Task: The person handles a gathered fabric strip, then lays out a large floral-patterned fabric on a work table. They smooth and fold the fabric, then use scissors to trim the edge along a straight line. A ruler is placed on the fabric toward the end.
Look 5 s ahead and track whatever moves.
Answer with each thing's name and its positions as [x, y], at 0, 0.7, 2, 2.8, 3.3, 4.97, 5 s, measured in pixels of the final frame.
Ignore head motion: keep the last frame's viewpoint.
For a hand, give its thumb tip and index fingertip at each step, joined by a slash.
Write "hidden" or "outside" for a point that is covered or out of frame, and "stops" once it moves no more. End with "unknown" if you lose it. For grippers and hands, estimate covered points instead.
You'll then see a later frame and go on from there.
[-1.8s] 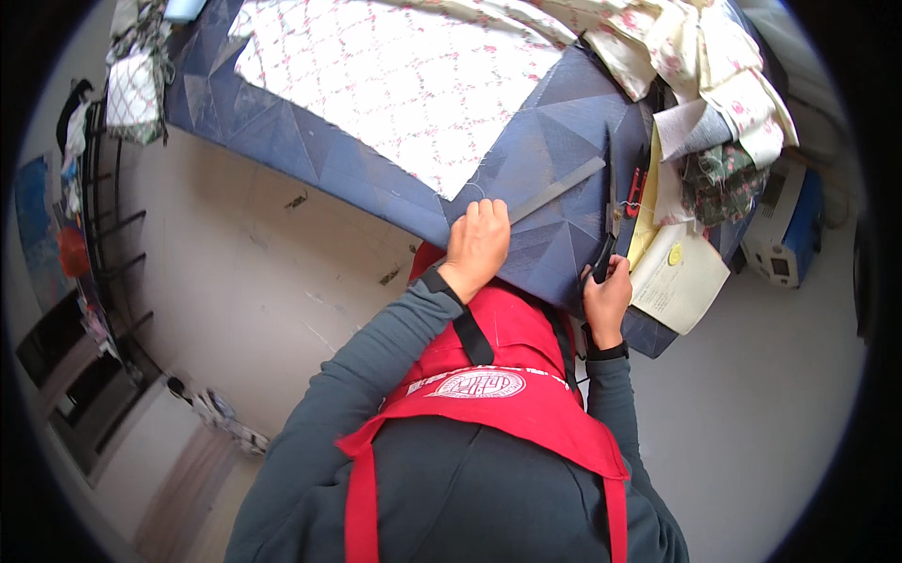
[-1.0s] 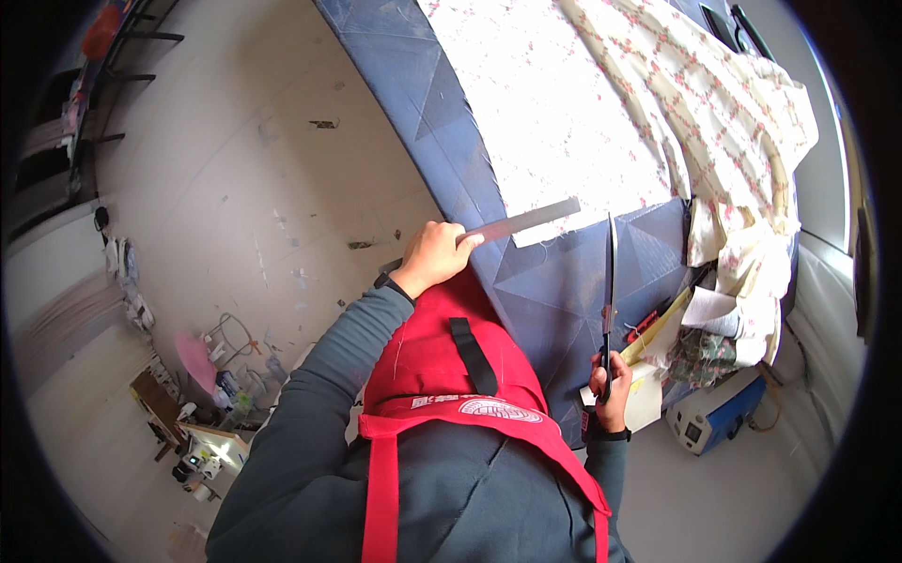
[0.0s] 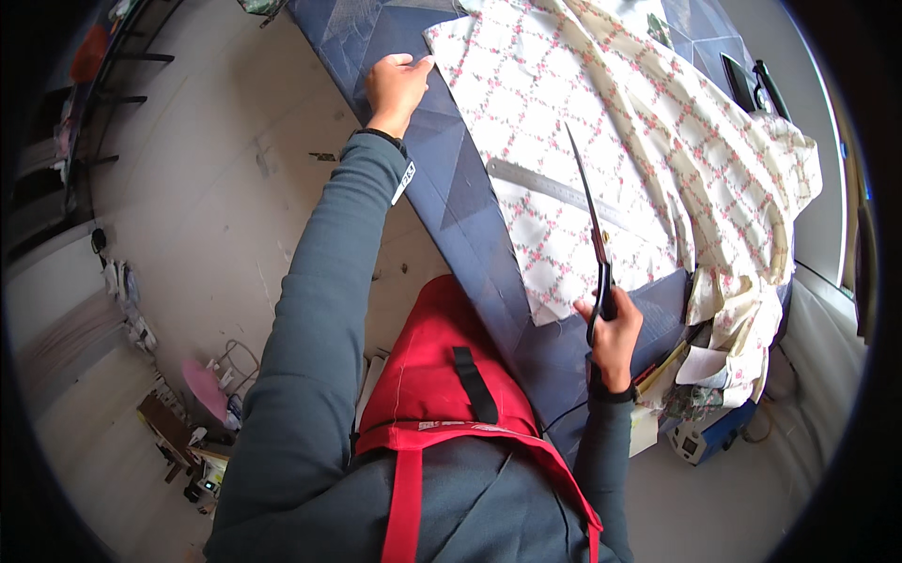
white floral lattice fabric: [599, 148] [599, 148] [590, 165] [586, 179] [586, 179] [540, 133] [539, 131]
black-handled tailor scissors: [599, 246] [532, 111] [563, 229] [551, 262] [633, 315] [621, 338] [621, 338]
left hand: [433, 61]/[418, 62] [410, 57]/[410, 60] [439, 90]/[440, 95] [324, 11]/[324, 13] [408, 103]/[421, 91] [448, 122]/[444, 122] [448, 123]/[443, 123]
right hand: [575, 303]/[603, 309] [531, 155]/[566, 159] [527, 264]/[567, 264] [538, 303]/[565, 298] [592, 338]/[609, 346] [480, 180]/[466, 171] [483, 185]/[468, 173]

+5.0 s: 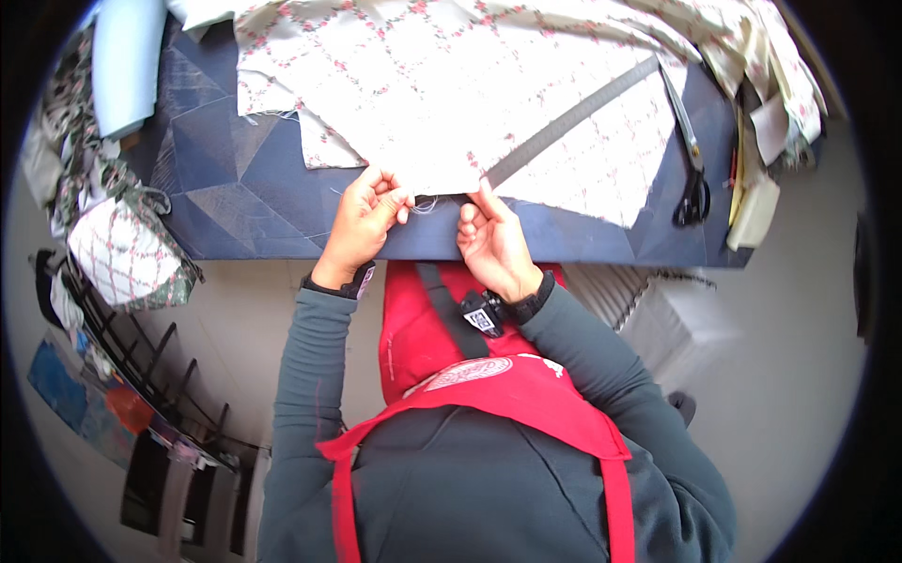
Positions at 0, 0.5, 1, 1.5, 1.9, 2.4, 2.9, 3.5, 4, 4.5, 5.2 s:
white floral lattice fabric: [465, 91] [464, 93] [465, 86] [468, 82] [482, 76] [556, 55] [553, 62] [472, 21] [513, 59] [483, 62] [479, 71]
black-handled tailor scissors: [692, 151] [692, 151] [692, 151] [692, 151] [685, 150] [671, 223] [670, 262] [644, 49] [703, 110] [522, 330] [494, 300]
steel ruler: [575, 117] [575, 117] [575, 117] [575, 117] [575, 117] [629, 110] [690, 249] stops
left hand: [405, 188]/[402, 193] [401, 182]/[398, 186] [397, 172]/[398, 179] [300, 121]/[273, 91] [319, 155]/[303, 116] [580, 166]/[561, 157] [583, 6]/outside [349, 94]/[367, 62] [470, 264]/[475, 257] [474, 270]/[506, 263] [478, 272]/[514, 266]
right hand: [484, 185]/[464, 191] [495, 183]/[484, 177] [503, 181]/[498, 188] [633, 194]/[639, 193] [673, 196]/[695, 188] [653, 265]/[649, 257] [653, 318]/[645, 294] [619, 99]/[639, 104] [696, 98]/[707, 105] [502, 374]/[486, 363] [463, 344]/[459, 350]

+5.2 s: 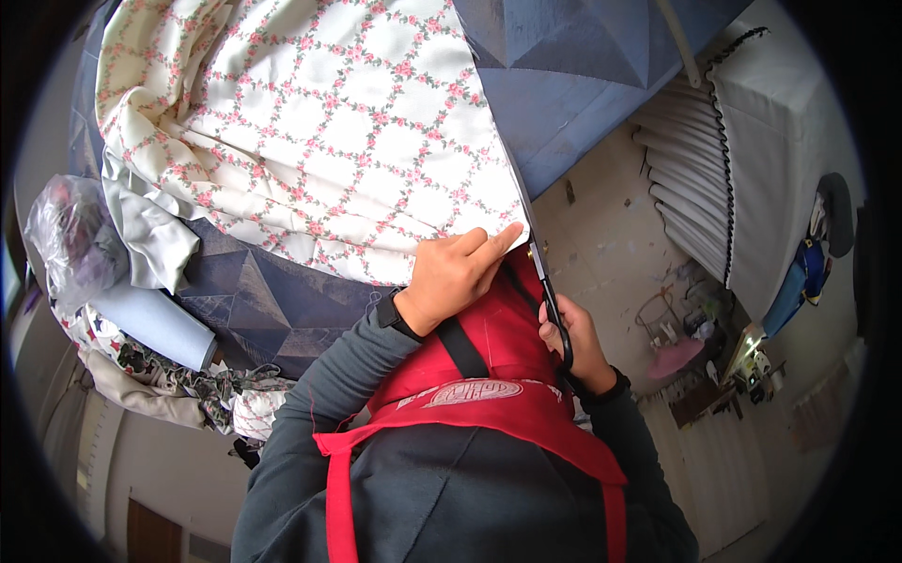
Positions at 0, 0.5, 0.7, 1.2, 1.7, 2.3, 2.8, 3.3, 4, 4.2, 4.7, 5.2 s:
white floral lattice fabric: [310, 127] [304, 135] [301, 137] [299, 137] [300, 134] [297, 130] [293, 128] [310, 114] [327, 94] stops
black-handled tailor scissors: [538, 260] [535, 261] [534, 254] [530, 242] [525, 227] [519, 205] [555, 216] outside [612, 34] stops
thin white fabric strip: hidden hidden hidden hidden hidden hidden [510, 123] [510, 123] [525, 156] [540, 181] [553, 158] [532, 149]
left hand: [494, 255]/[517, 225] [494, 258]/[517, 228] [493, 262]/[517, 232] [486, 266]/[517, 237] [485, 273]/[518, 245] [484, 280]/[517, 248] [469, 285]/[462, 233] [464, 282]/[457, 269] [498, 180]/[498, 171] [498, 181]/[500, 172] [493, 170]/[498, 160] [471, 65]/[504, 25]
right hand: [534, 326]/[546, 326] [533, 322]/[546, 332] [528, 314]/[540, 322] [525, 305]/[536, 315] [514, 288]/[528, 299] [506, 265]/[512, 274] [576, 280]/[573, 296] [596, 34]/[626, 34] [515, 145]/[514, 147] [522, 145]/[515, 148] [553, 154]/[546, 158] [527, 170]/[526, 172]

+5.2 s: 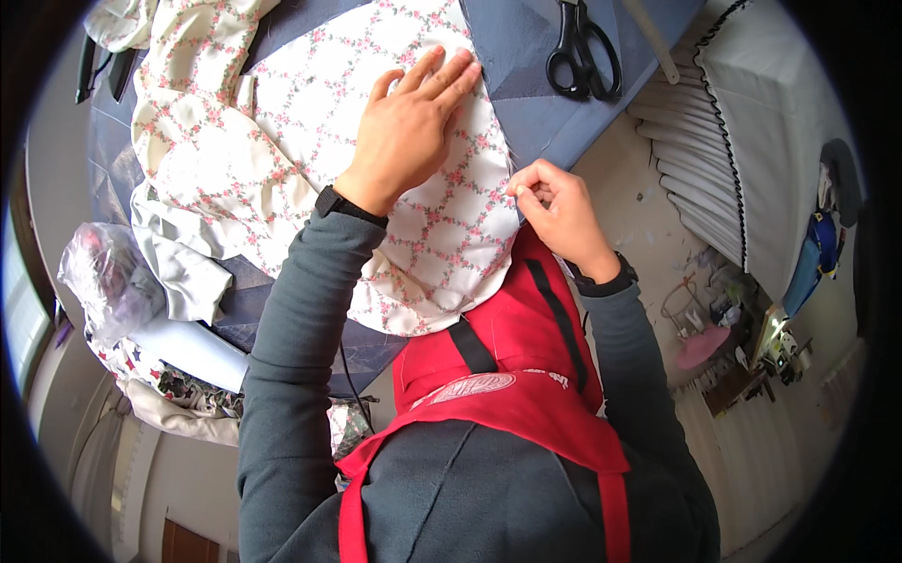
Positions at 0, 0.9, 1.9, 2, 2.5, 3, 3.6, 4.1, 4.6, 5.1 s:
white floral lattice fabric: [324, 148] [324, 148] [328, 174] [329, 174] [325, 171] [322, 166] [322, 163] [322, 157] [318, 144] [318, 144]
black-handled tailor scissors: [581, 42] [571, 21] [526, 243] [526, 242] [524, 232] [519, 211] [515, 194] [534, 212] [576, 14] [576, 12]
thin white fabric strip: [513, 176] [532, 187] [532, 187] [532, 187] [532, 187] [532, 187] [532, 187] [532, 187] [532, 187] [496, 116]
left hand: [453, 101]/[477, 59] [494, 227]/[494, 210] [484, 224]/[501, 212] [484, 224]/[500, 213] [486, 226]/[502, 216] [484, 229]/[501, 220] [483, 230]/[500, 221] [485, 223]/[494, 208] [455, 97]/[451, 90] [453, 102]/[454, 92]
right hand: [517, 190]/[517, 192] [564, 68]/[581, 51] [533, 312]/[532, 307] [530, 309]/[533, 307] [520, 297]/[529, 304] [517, 277]/[524, 289] [513, 258]/[521, 272] [555, 280]/[555, 288] [569, 80]/[584, 67] [498, 77]/[492, 85]

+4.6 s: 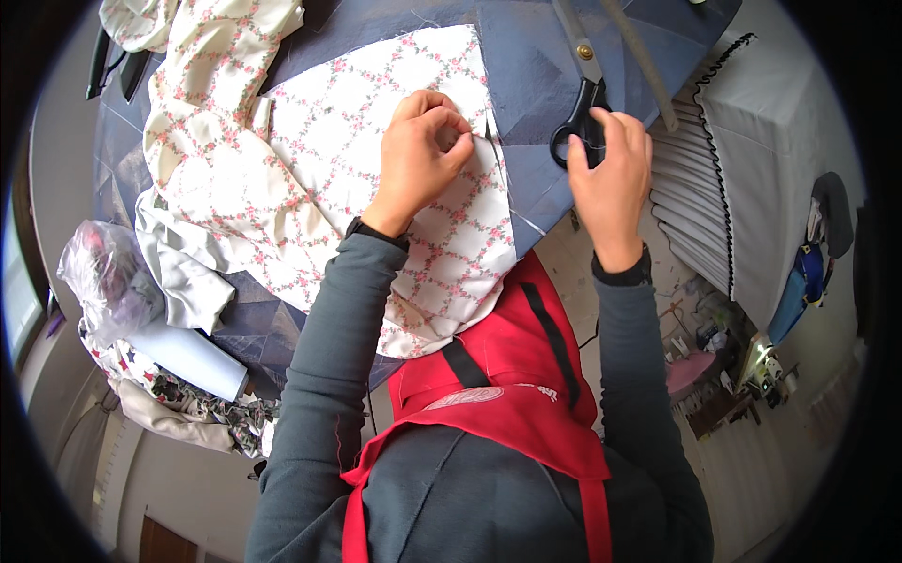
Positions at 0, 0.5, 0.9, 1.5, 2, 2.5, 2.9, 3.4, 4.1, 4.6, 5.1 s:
black-handled tailor scissors: [586, 63] [586, 61] [586, 61] [586, 61] [586, 61] [586, 61] [586, 61] [584, 63] [581, 201] [535, 285] [575, 274]
thin white fabric strip: [506, 183] [503, 162] [504, 162] [510, 174] [510, 174] [507, 175] [508, 189] [503, 234] stops
left hand: [464, 138]/[461, 131] [462, 143]/[464, 133] [448, 97]/[475, 48] [445, 97]/[475, 47] [445, 98]/[476, 47] [445, 98]/[475, 47] [449, 94]/[474, 44] [523, 171]/[518, 142] [479, 213]/[476, 193] [451, 228]/[461, 218] [452, 225]/[465, 215]
right hand: [573, 129]/[588, 117] [506, 121]/[500, 128] [516, 141]/[507, 147] [524, 166]/[523, 165] [570, 160]/[568, 160] [502, 137]/[508, 138] [499, 150]/[501, 159] [580, 158]/[598, 130] [595, 264]/[580, 261] [541, 343]/[545, 336] [562, 332]/[564, 332]

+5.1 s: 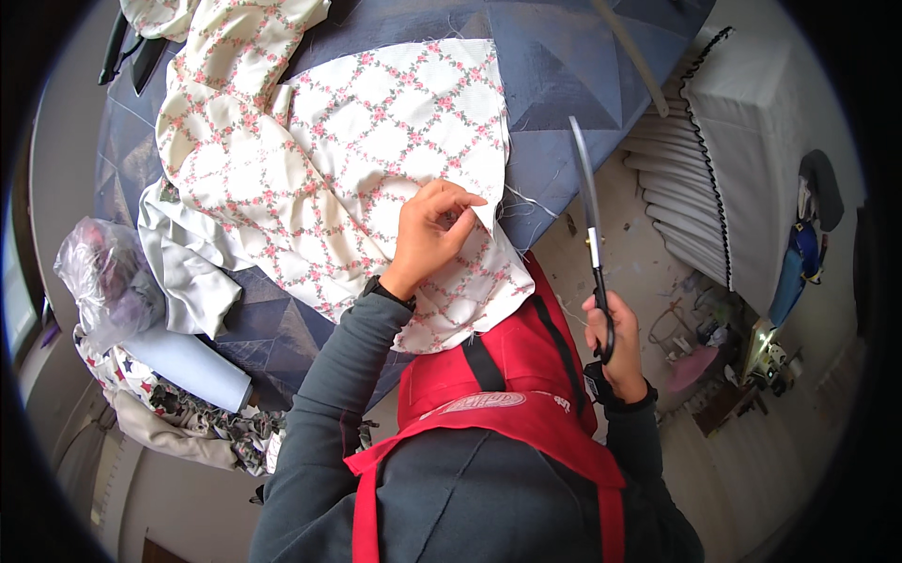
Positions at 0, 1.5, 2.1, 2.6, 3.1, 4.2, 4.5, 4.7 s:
white floral lattice fabric: [335, 169] [332, 170] [332, 169] [331, 174] [334, 174] [309, 178] [341, 162] [338, 158]
black-handled tailor scissors: [593, 242] [512, 193] [510, 164] [507, 146] [569, 12] [181, 286] stops
thin white fabric strip: [524, 198] [524, 198] [524, 198] [524, 198] [524, 198] [524, 198] [519, 142] [618, 162]
left hand: [467, 212]/[479, 201] [469, 215]/[484, 205] [469, 216]/[485, 204] [470, 216]/[484, 203] [568, 227]/[560, 201] [214, 294]/[210, 290] [296, 299]/[282, 318] [301, 306]/[298, 312]
right hand: [582, 309]/[582, 311] [500, 259]/[512, 276] [506, 228]/[518, 250] [514, 209]/[517, 228] [570, 76]/[603, 94] outside [553, 155]/[540, 152] [651, 173]/[651, 167]

